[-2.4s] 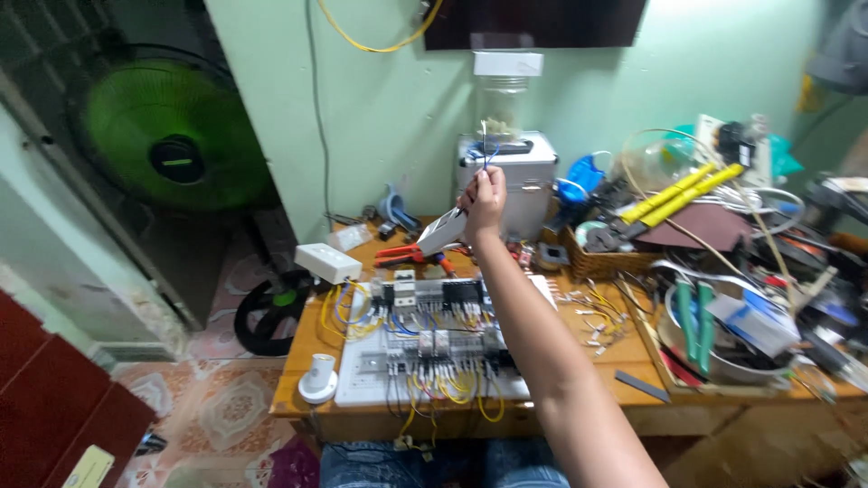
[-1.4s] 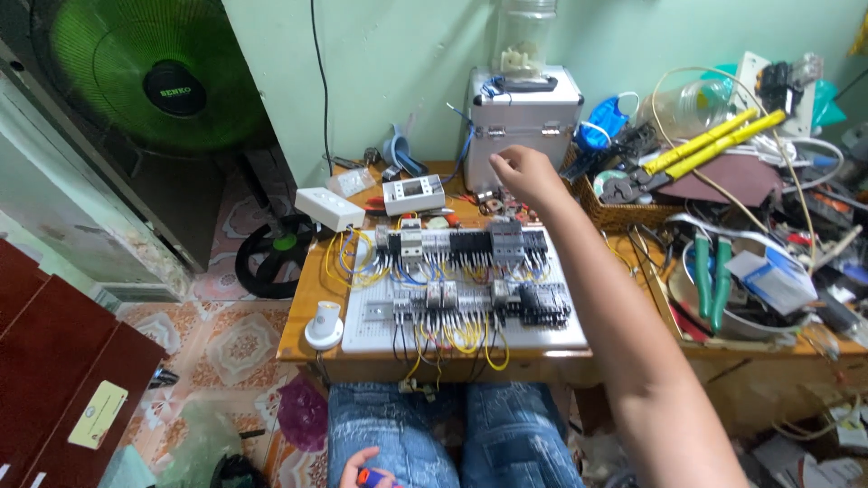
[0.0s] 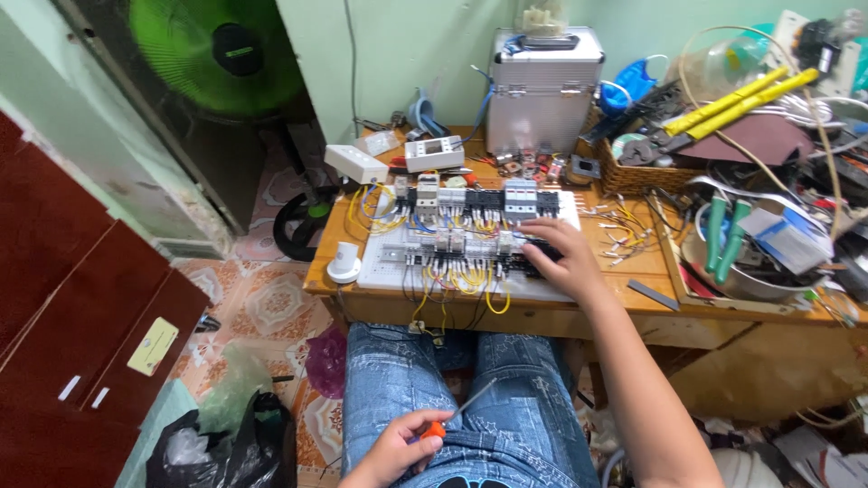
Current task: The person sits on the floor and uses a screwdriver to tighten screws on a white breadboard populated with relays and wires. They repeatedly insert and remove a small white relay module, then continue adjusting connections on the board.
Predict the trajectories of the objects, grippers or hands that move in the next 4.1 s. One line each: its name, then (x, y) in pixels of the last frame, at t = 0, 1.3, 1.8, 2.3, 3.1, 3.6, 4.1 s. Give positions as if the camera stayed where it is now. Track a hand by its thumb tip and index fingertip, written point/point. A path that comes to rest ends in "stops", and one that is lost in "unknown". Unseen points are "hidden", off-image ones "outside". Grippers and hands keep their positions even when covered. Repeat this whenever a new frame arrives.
white plastic lamp socket: (345, 264) (397, 363) (441, 414) stops
orange and blue screwdriver: (434, 430) (360, 421) (370, 412) (401, 417) (515, 227) (593, 199) (595, 197)
left hand: (440, 440)/(452, 415) (362, 420)/(357, 395) (374, 418)/(368, 397) (406, 428)/(403, 404) (523, 233)/(504, 179) (608, 203)/(621, 153) (609, 201)/(623, 155)
right hand: (523, 247)/(517, 229) (406, 392)/(387, 344) (431, 443)/(423, 388) (563, 303)/(595, 263) (574, 271)/(566, 243) (571, 256)/(571, 243) (569, 259)/(571, 242)

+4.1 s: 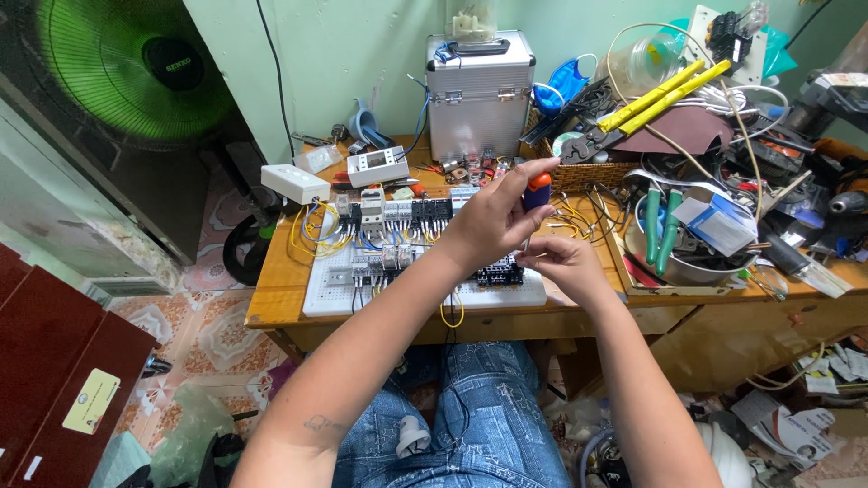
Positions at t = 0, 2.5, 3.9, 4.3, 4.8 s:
orange and blue screwdriver: (534, 203) (544, 201) (540, 206) (537, 204) (556, 204)
left hand: (545, 209)/(552, 162) outside (366, 294)/(354, 248) stops
right hand: (519, 265)/(519, 247) (527, 182)/(546, 153) (549, 188)/(542, 162) (532, 203)/(543, 165) (557, 209)/(577, 157)

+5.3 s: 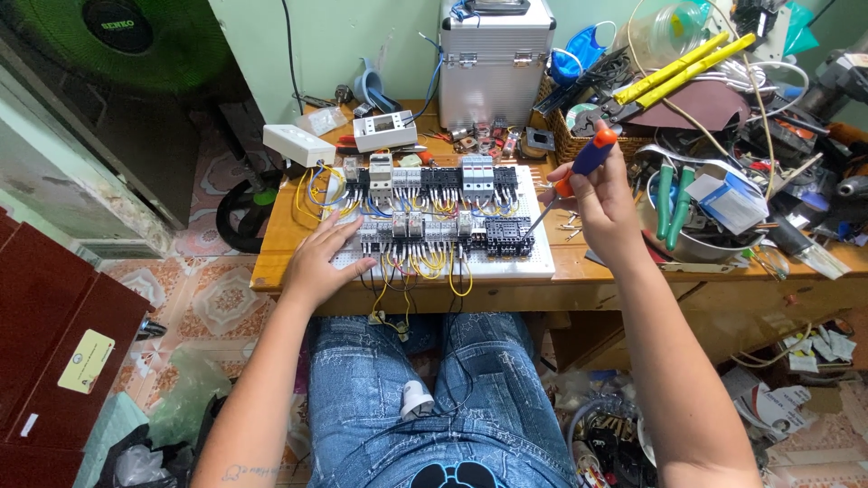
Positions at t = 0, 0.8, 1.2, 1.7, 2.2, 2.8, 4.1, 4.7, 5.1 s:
orange and blue screwdriver: (575, 175) (559, 174) (552, 179) (558, 177) (559, 175) (568, 177) (562, 175) (566, 180) (558, 181)
left hand: (373, 262)/(360, 219) (409, 237)/(403, 206) (408, 234)/(402, 212) (407, 233)/(402, 212) (407, 233)/(401, 212) (408, 232)/(401, 211) (407, 231)/(402, 210) (426, 231)/(419, 213) (426, 229)/(416, 211)
right hand: (575, 177)/(599, 123) (561, 180)/(583, 111) (557, 184)/(581, 115) (550, 177)/(575, 124) (550, 175)/(577, 118) (546, 168)/(583, 119) (545, 166)/(582, 130) (531, 163)/(544, 180) (566, 178)/(537, 163)

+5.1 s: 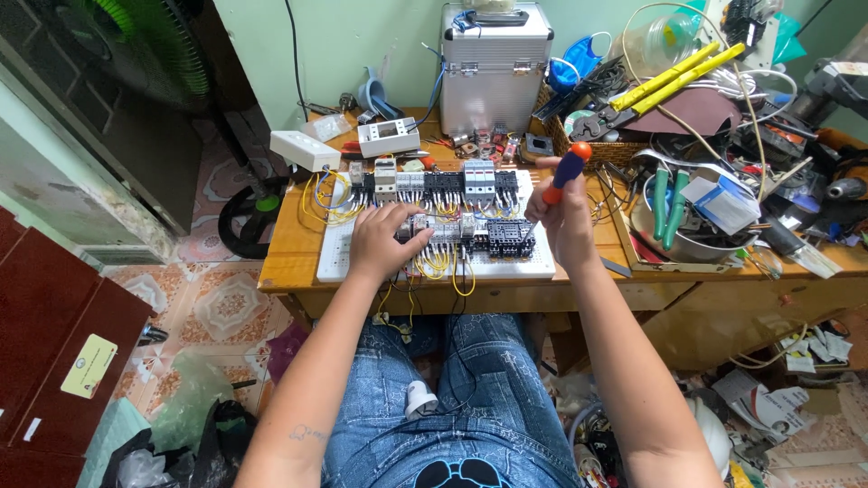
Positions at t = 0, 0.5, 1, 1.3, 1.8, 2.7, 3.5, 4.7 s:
orange and blue screwdriver: (560, 183) (560, 190) (551, 183) (592, 168) (578, 193) (719, 221) (571, 289) (598, 234)
left hand: (431, 231)/(422, 214) (432, 231)/(421, 213) (432, 231)/(422, 213) (432, 231)/(421, 214) (434, 234)/(422, 209) (577, 407)/(584, 420) (571, 420)/(565, 422) unknown
right hand: (568, 180)/(540, 166) (545, 194)/(559, 180) (525, 189)/(556, 176) (563, 171)/(586, 155) (567, 198)/(573, 174) (688, 205)/(796, 171) (554, 275)/(599, 240) (583, 236)/(655, 228)

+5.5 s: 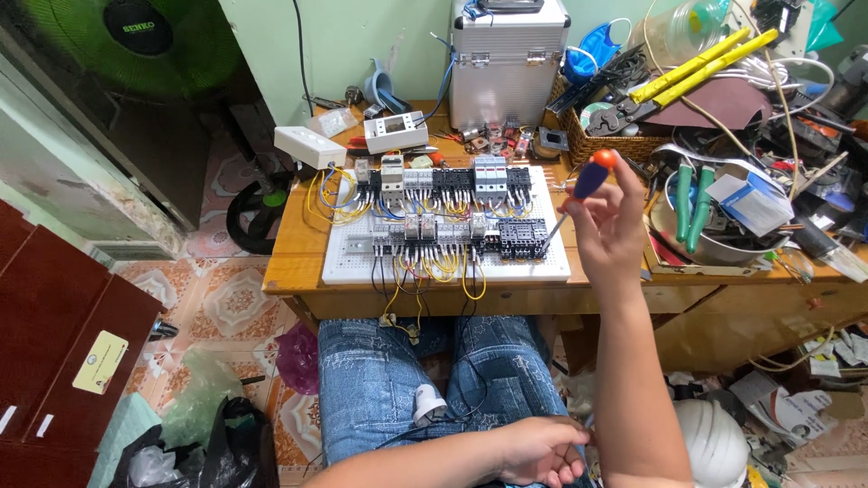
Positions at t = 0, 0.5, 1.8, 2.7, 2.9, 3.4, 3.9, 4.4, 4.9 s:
orange and blue screwdriver: (582, 191) (572, 190) (585, 180) (584, 180) (602, 171) (599, 168) (595, 167) (580, 182) (572, 185)
left hand: (587, 439)/(587, 444) (571, 385)/(575, 376) (606, 180)/(619, 156) (594, 185)/(611, 163) (597, 185)/(640, 137) (596, 178)/(632, 122) (601, 178)/(637, 126) (593, 185)/(617, 140) (587, 179)/(609, 148)
right hand: (569, 203)/(608, 158) (548, 204)/(568, 186) (551, 197)/(579, 179) (554, 191)/(576, 163) (579, 178)/(592, 152) (576, 187)/(586, 159) (562, 195)/(575, 180) (558, 211)/(560, 197) (548, 221)/(547, 207)

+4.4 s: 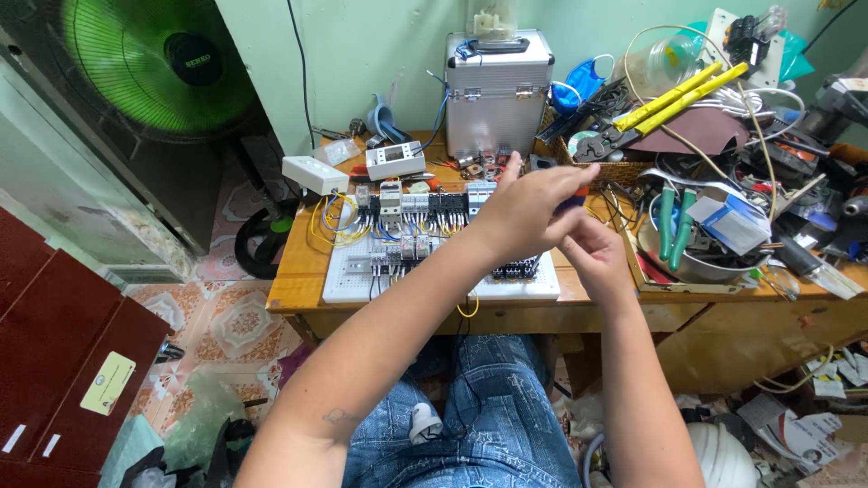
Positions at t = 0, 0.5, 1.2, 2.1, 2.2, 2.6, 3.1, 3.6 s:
left hand: (578, 210)/(597, 169) (572, 205)/(591, 176) (572, 227)/(599, 159) (575, 226)/(597, 165) (574, 226)/(594, 166) (572, 212)/(578, 171) (573, 210)/(584, 170) (580, 208)/(585, 178)
right hand: (547, 235)/(549, 221) (538, 244)/(537, 230) (537, 255)/(536, 242) (539, 251)/(543, 240) (537, 252)/(541, 241) (532, 252)/(530, 244) (534, 252)/(537, 244) (535, 258)/(538, 251)

